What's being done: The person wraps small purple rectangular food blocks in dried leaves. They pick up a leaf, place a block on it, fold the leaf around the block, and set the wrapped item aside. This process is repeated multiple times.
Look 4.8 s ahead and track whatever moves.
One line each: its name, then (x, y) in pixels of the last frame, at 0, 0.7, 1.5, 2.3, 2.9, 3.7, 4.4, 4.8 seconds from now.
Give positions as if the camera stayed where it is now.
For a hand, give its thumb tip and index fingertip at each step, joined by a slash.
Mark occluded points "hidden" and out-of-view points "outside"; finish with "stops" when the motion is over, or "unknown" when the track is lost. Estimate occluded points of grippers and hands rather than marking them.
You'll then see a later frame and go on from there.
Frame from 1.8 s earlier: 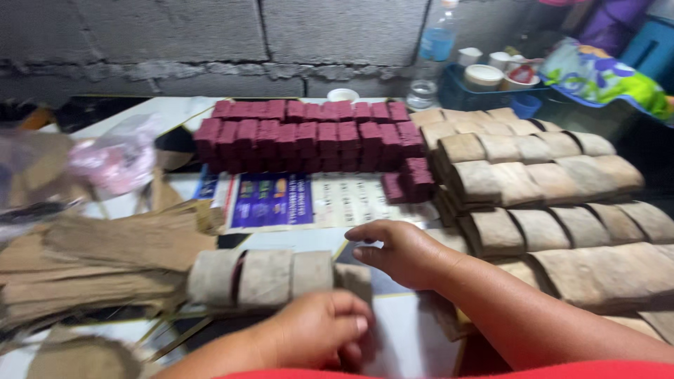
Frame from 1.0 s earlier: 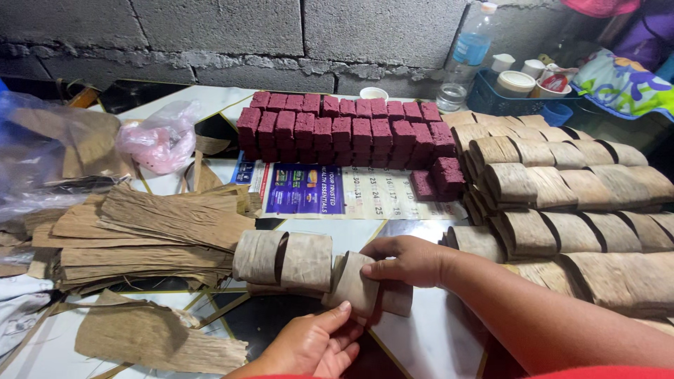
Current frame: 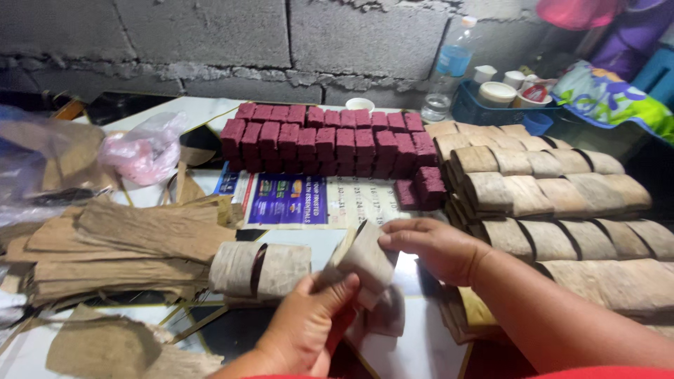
leaf-wrapped block: (369, 256) (501, 216) (673, 225) (646, 222) outside stops
leaf-wrapped block: (353, 265) (475, 212) (567, 216) (565, 219) (574, 215) (643, 223) (621, 227) (628, 227)
leaf-wrapped block: (339, 277) (465, 223) hidden hidden hidden (547, 223) (534, 222) (542, 212)
left hand: (355, 278)/(354, 276) (463, 213)/(474, 212) (549, 212)/(547, 214) (550, 215)/(549, 218) (566, 207)/(558, 209) (535, 217)/(526, 215) (522, 216)/(516, 214) (528, 207)/(525, 204)
right hand: (389, 240)/(374, 242) (527, 215)/(507, 206) outside (654, 223)/(669, 239) (598, 207)/(581, 215) outside/(663, 221) (645, 228)/(640, 234) (615, 199)/(601, 206)

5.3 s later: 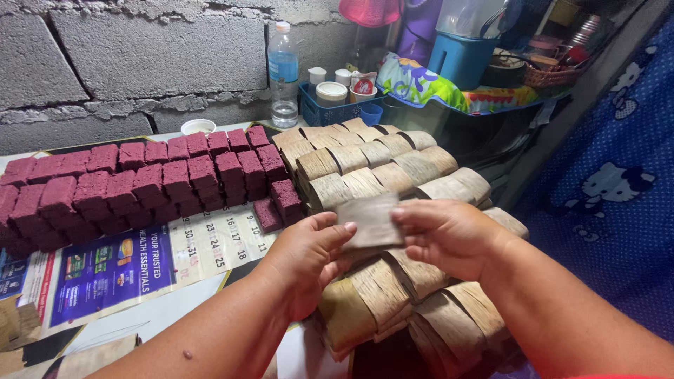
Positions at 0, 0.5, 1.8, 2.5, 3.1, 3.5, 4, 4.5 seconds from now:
leaf-wrapped block: (370, 222) (423, 205) stops
leaf-wrapped block: hidden (258, 370) (252, 362) (240, 297) (387, 220) (391, 215) stops
left hand: (354, 222)/(353, 215) (318, 244)/(312, 235) outside (224, 302)/(219, 279) (266, 272)/(263, 254) (263, 272)/(264, 255) (248, 311)/(255, 290) outside
right hand: (399, 210)/(397, 215) (441, 205)/(438, 207) (260, 350)/(260, 326) (268, 279)/(267, 274) (407, 221)/(404, 226) (404, 218)/(404, 222) (386, 209)/(395, 214) (129, 336)/(141, 312)

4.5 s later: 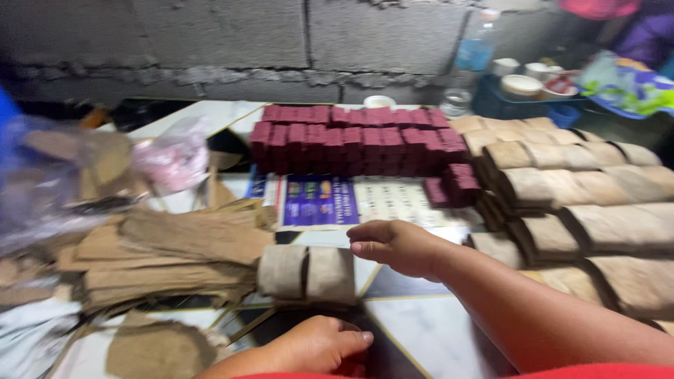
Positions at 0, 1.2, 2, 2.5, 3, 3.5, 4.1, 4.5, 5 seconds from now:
leaf-wrapped block: (331, 275) (397, 273) (494, 230) (502, 236) (502, 249) stops
leaf-wrapped block: hidden hidden hidden hidden hidden (405, 277) (393, 279) (468, 252) (583, 284)
left hand: (370, 337)/(367, 350) (383, 278)/(371, 281) (465, 226)/(461, 231) (479, 233)/(471, 233) (483, 242)/(455, 227) (400, 254)/(392, 260) (379, 269)/(361, 269) (449, 232)/(447, 234) (560, 298)/(552, 259)
right hand: (354, 249)/(350, 237) (406, 267)/(417, 271) (503, 236)/(492, 240) (572, 252)/(564, 257) (593, 272)/(581, 273) (469, 261)/(459, 246) (405, 275)/(408, 272) (488, 254)/(485, 264) (599, 300)/(595, 309)

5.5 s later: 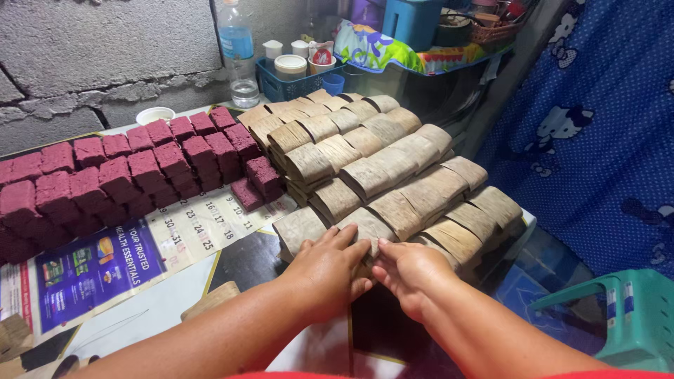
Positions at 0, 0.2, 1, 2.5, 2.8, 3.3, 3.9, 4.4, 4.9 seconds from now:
leaf-wrapped block: (212, 302) (212, 302) (212, 302) (330, 342) (364, 340) (365, 344) (390, 307) (392, 292) (403, 300)
left hand: (366, 290)/(368, 241) (351, 300)/(354, 232) (340, 302)/(331, 256) (313, 356)/(307, 340) (346, 363)/(348, 335) (333, 274)/(330, 296) (319, 273)/(296, 266) (340, 294)/(304, 264) (288, 318)/(265, 277)
right hand: (383, 239)/(377, 247) (383, 240)/(379, 248) (372, 258)/(375, 264) (344, 343)/(363, 342) (378, 350)/(397, 350) (369, 377)/(369, 349) (384, 356)/(383, 319) (388, 346)/(378, 319) (327, 346)/(317, 336)

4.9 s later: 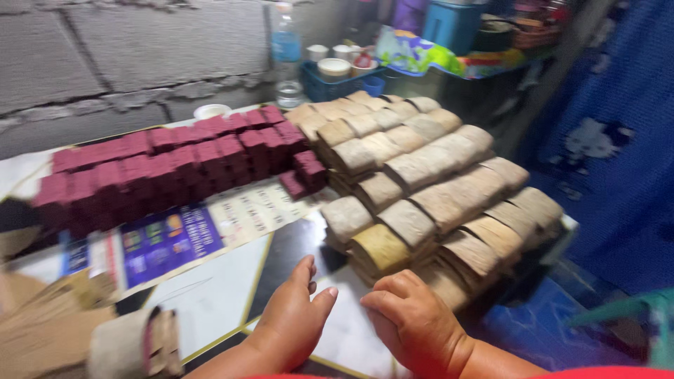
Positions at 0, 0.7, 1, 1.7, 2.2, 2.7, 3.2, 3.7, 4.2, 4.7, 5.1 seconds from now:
leaf-wrapped block: (121, 345) (118, 347) outside outside (160, 333) (331, 311) (431, 311) (451, 295) (445, 276) stops
left hand: (333, 291)/(311, 256) (151, 365)/(160, 328) outside/(69, 373) outside/(126, 377) (130, 331)/(140, 322) (271, 311)/(272, 296) (309, 307)/(310, 296) (367, 298)/(366, 277) (398, 282)/(374, 251) (363, 285)/(348, 254) (192, 274)/(206, 254)
right hand: (372, 315)/(364, 304) (237, 355)/(219, 335) (192, 351)/(177, 325) outside/(99, 359) (190, 313)/(191, 311) (359, 312)/(357, 313) (459, 311)/(460, 314) (470, 300)/(467, 306) (456, 288)/(456, 300) (397, 273)/(392, 278) (349, 291)/(350, 302)

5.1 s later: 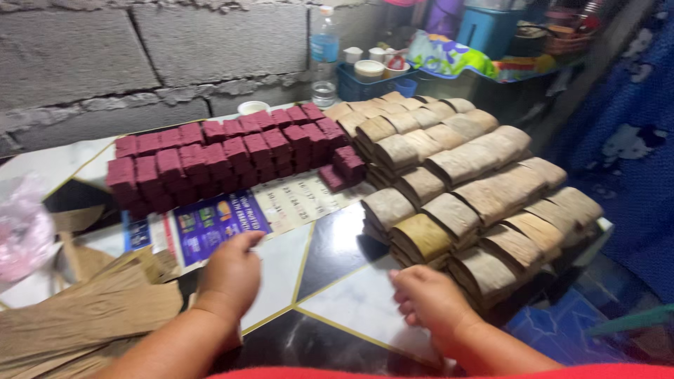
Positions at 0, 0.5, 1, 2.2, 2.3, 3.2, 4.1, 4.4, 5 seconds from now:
leaf-wrapped block: (221, 317) (227, 334) (315, 332) (424, 298) (431, 295) (451, 280) (459, 291) stops
dried leaf strip: (90, 314) (90, 314) (90, 314) (90, 314) (90, 314) (90, 314) (90, 314) (90, 314) (70, 332)
left hand: (249, 252)/(259, 236) (233, 295)/(216, 305) (304, 316)/(292, 324) (399, 314)/(404, 290) (407, 309)/(410, 284) (421, 263)/(424, 251) (297, 282)/(307, 257) (189, 299)/(212, 277) (119, 342)/(125, 305)
right hand: (394, 275)/(394, 286) (315, 356)/(314, 365) (339, 332)/(342, 344) (421, 349)/(408, 312) (426, 334)/(413, 307) (444, 309)/(430, 288) (360, 319)/(359, 293) (341, 329)/(334, 300) (317, 314)/(321, 294)

